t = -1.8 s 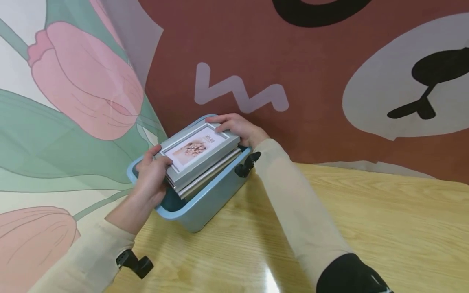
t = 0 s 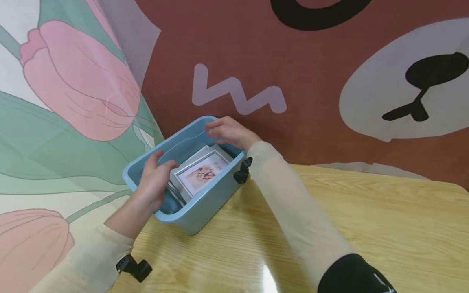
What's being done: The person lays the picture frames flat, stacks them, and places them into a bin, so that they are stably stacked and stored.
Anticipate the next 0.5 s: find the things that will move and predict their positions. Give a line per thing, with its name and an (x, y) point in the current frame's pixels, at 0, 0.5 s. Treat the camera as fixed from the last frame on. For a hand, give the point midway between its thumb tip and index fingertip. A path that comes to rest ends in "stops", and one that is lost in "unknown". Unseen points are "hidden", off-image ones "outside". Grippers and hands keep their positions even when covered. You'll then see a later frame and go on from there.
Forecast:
right hand: (208, 130) (230, 118)

